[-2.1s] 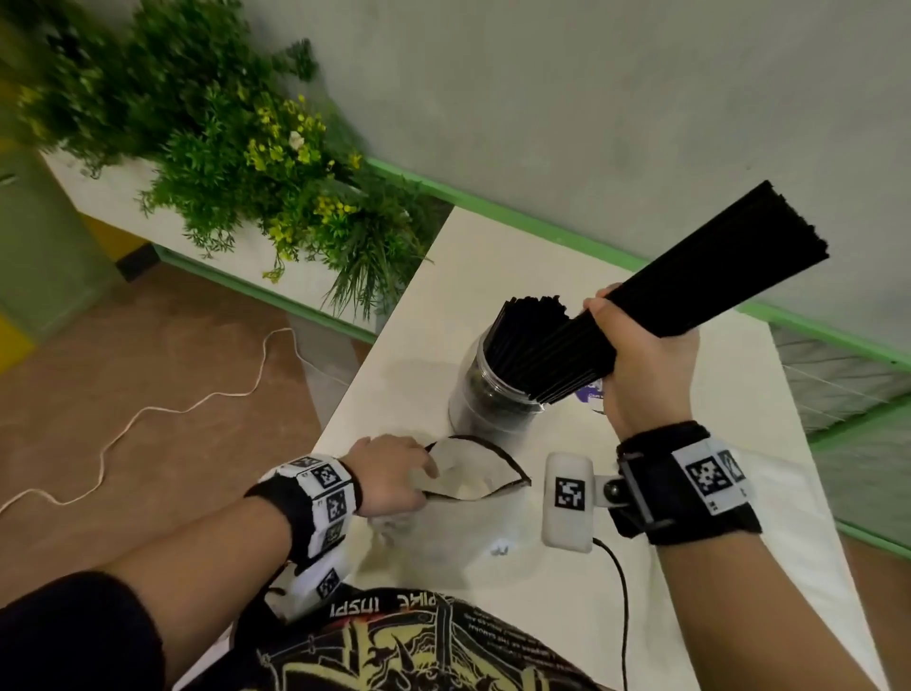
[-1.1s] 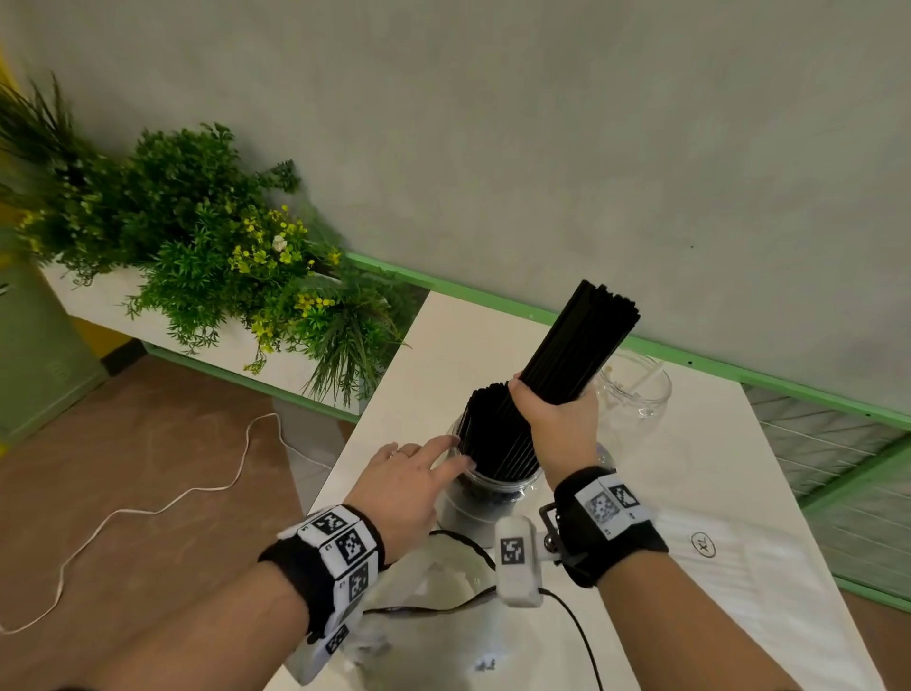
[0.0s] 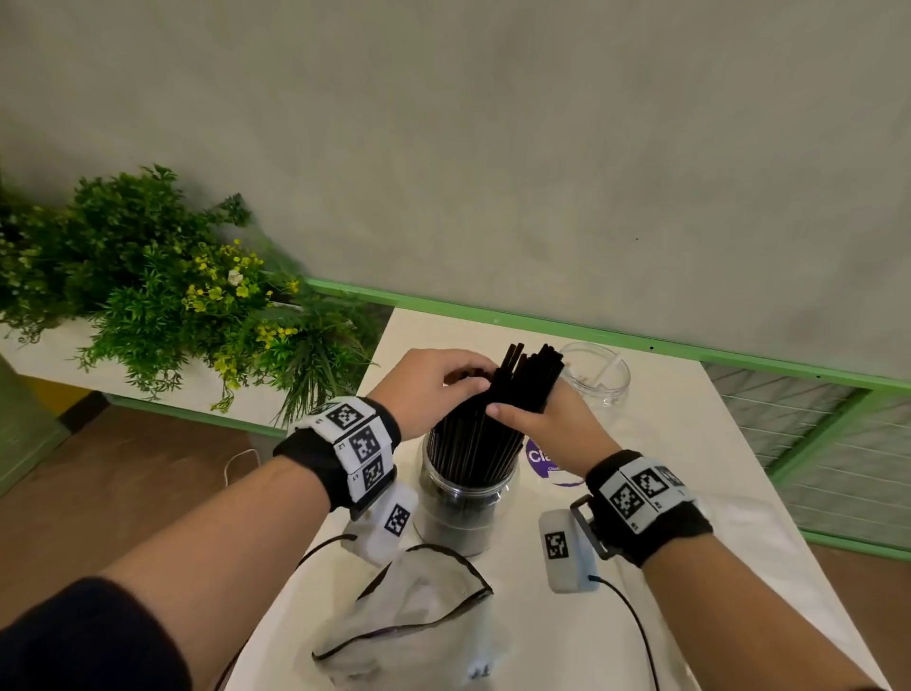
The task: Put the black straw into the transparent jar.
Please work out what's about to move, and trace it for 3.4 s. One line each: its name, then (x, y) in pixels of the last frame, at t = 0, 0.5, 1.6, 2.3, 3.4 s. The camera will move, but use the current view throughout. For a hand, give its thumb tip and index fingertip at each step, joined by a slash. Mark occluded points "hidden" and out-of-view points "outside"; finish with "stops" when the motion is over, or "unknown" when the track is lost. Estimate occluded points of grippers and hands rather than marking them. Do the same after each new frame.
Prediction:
bundle of black straws: (498, 420) (489, 428) (483, 440) (460, 449) (460, 453)
left hand: (484, 379)/(499, 365) (467, 432)/(466, 370) (468, 450)/(474, 403) (457, 480)/(433, 420) (440, 490)/(429, 425)
right hand: (489, 406)/(496, 377) (488, 399)/(524, 313) (510, 412)/(508, 363) (478, 444)/(466, 413) (437, 429)/(449, 388)

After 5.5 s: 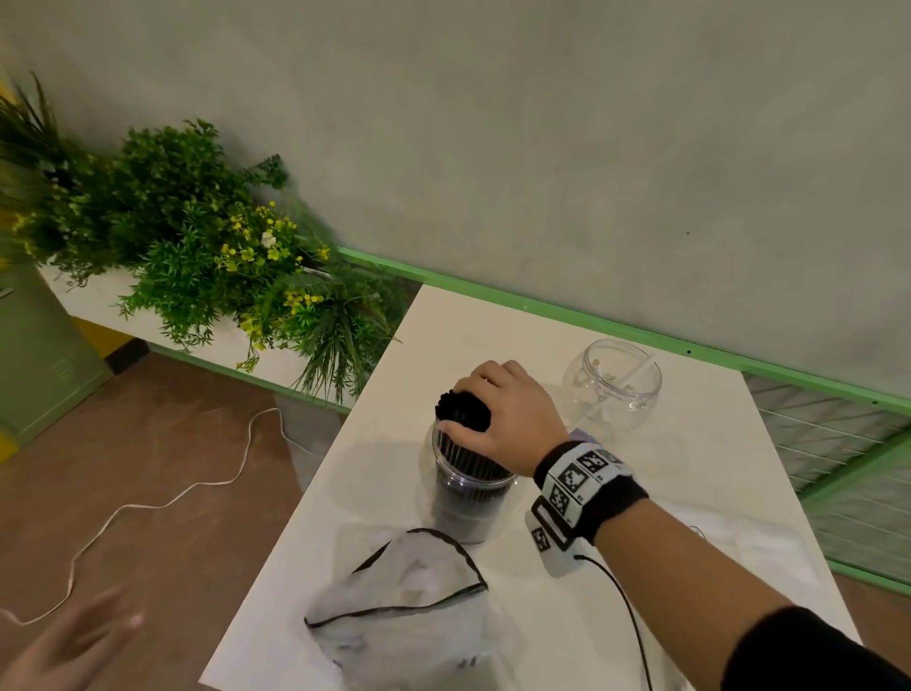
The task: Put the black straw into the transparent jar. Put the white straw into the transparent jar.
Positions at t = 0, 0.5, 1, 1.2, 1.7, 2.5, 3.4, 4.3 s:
round transparent jar: (611, 390) (611, 390) (611, 390) (611, 390) (611, 390) hidden hidden (568, 488)

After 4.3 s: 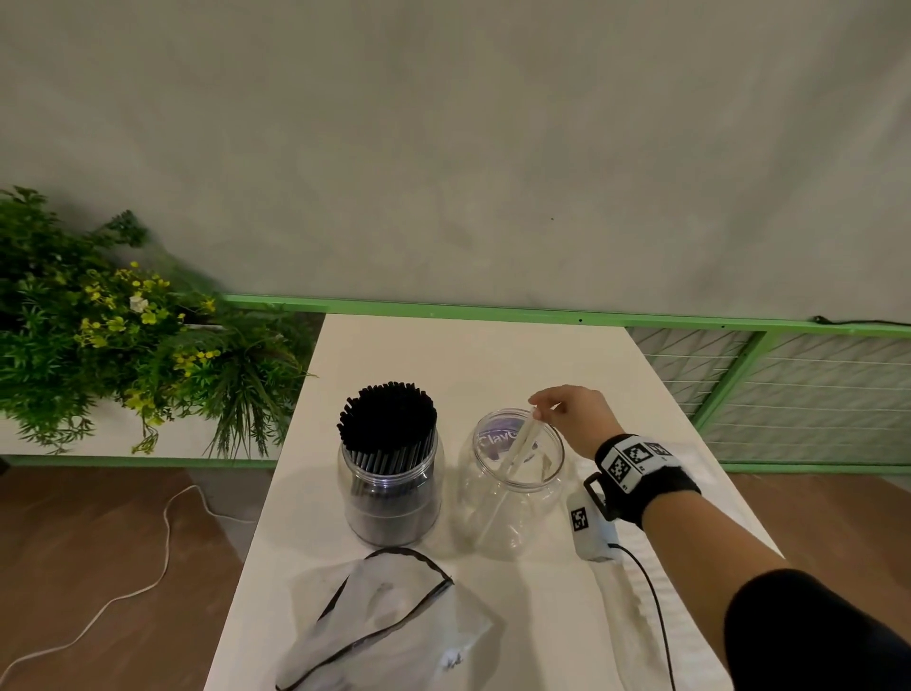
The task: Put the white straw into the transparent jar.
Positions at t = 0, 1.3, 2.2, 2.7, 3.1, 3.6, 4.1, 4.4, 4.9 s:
clear zip bag of white straws: (683, 556) (683, 556) hidden hidden hidden (773, 531) (743, 523) (753, 520) (671, 520)

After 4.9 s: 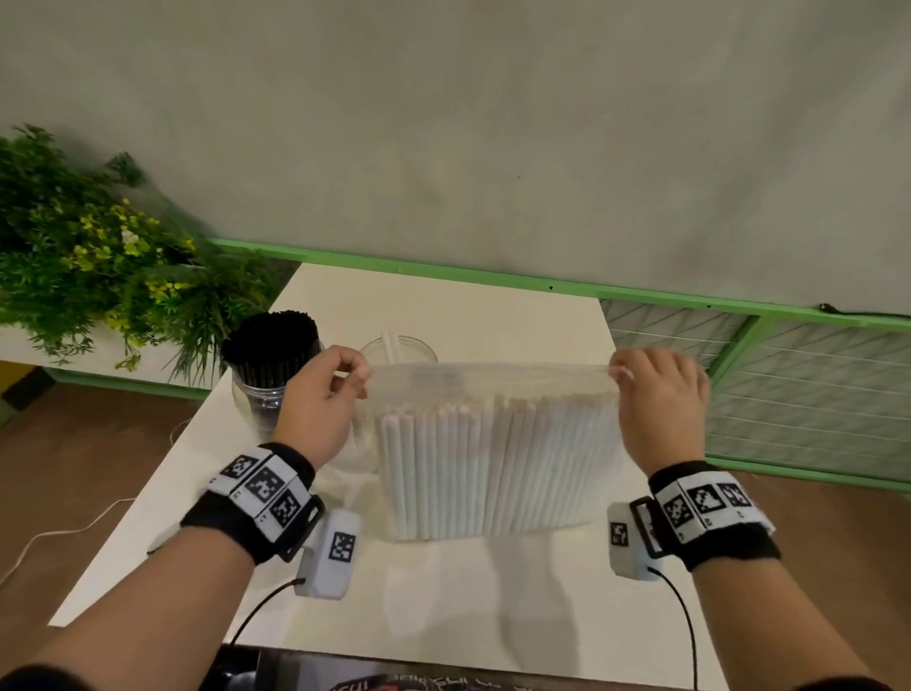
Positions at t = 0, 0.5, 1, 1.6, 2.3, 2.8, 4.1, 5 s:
clear zip bag of white straws: (495, 453) (500, 455) (539, 459) (526, 391) (494, 366) (473, 432) (476, 426) (471, 440)
left hand: (362, 368)/(368, 375) (357, 367)/(363, 373) (530, 438)/(526, 385) (473, 382)/(467, 366) (415, 378)/(414, 354) (418, 416)/(423, 401) (356, 360)/(378, 368) (403, 368)/(414, 366)
right hand: (622, 375)/(615, 371) (664, 377)/(653, 373) (673, 396)/(669, 391) (601, 417)/(601, 420) (599, 356)/(599, 332) (570, 376)/(562, 370) (632, 352)/(611, 357) (488, 405)/(534, 316)

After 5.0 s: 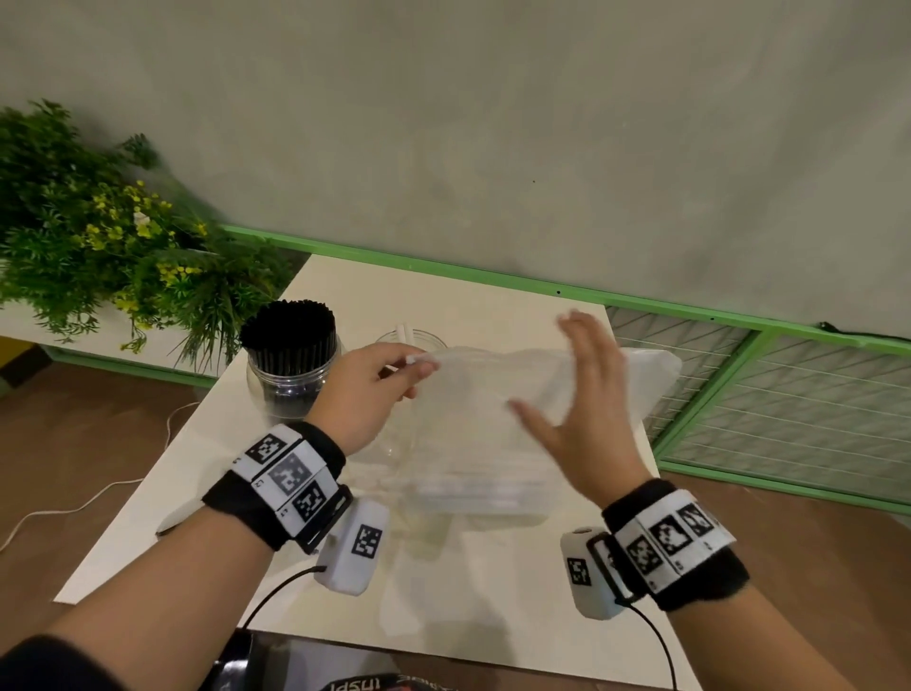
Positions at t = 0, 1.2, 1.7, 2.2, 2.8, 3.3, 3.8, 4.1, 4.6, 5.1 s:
clear zip bag of white straws: (491, 435) (390, 378) (224, 370) (248, 427) (238, 415) (245, 427) (224, 423) (194, 410) (248, 437) (233, 436)
left hand: (426, 361)/(438, 359) (356, 433)/(356, 394) (162, 354)/(149, 318) (196, 430)/(204, 416) (170, 378)/(168, 323) (155, 413)/(179, 381) (176, 361)/(166, 392) (158, 339)/(169, 308) (234, 406)/(270, 392) (226, 408)/(261, 402)
right hand: (508, 401)/(559, 317) (476, 336)/(458, 356) (287, 415)/(345, 419) (283, 457)/(289, 460) (303, 458)/(292, 449) (302, 457)/(286, 439) (243, 444)/(254, 456) (249, 442)/(249, 444) (334, 418)/(321, 333) (301, 400)/(285, 377)

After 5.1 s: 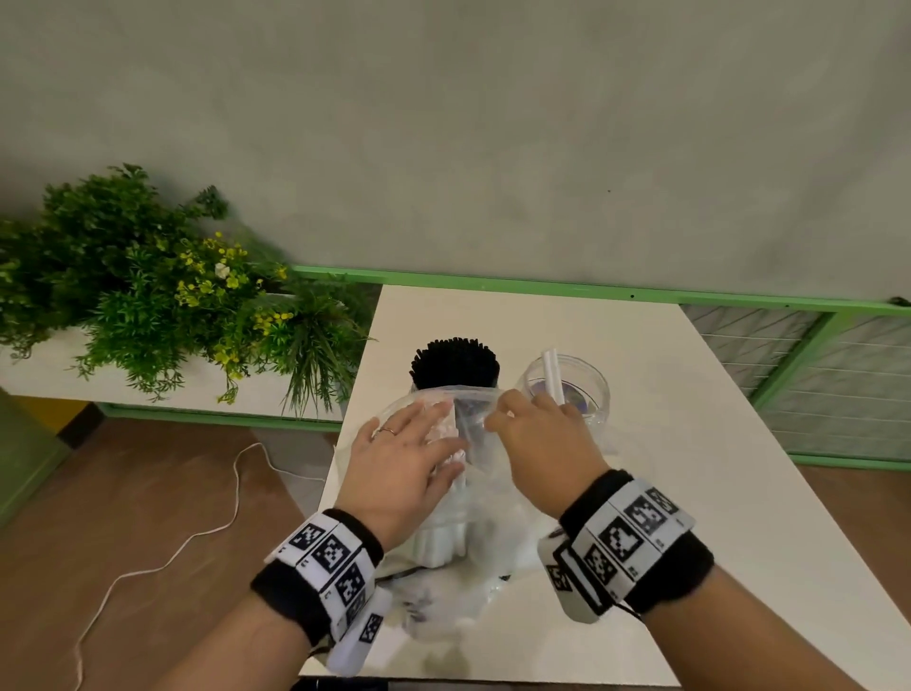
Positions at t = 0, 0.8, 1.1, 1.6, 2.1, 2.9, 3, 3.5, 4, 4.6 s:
left hand: (461, 462)/(466, 448) (466, 477)/(436, 389) (469, 485)/(434, 385) (471, 493)/(437, 397) (467, 486)/(426, 401) (401, 424)/(389, 412) (393, 429)/(401, 448) (388, 451)/(394, 455) (378, 475)/(392, 481) (365, 448)/(382, 441)
right hand: (519, 443)/(489, 421) (482, 425)/(460, 412) (473, 406)/(460, 404) (460, 440)/(438, 431) (463, 529)/(466, 440) (505, 490)/(505, 446) (504, 491)/(503, 446) (503, 496)/(505, 451) (494, 496)/(498, 450) (498, 502)/(499, 458)

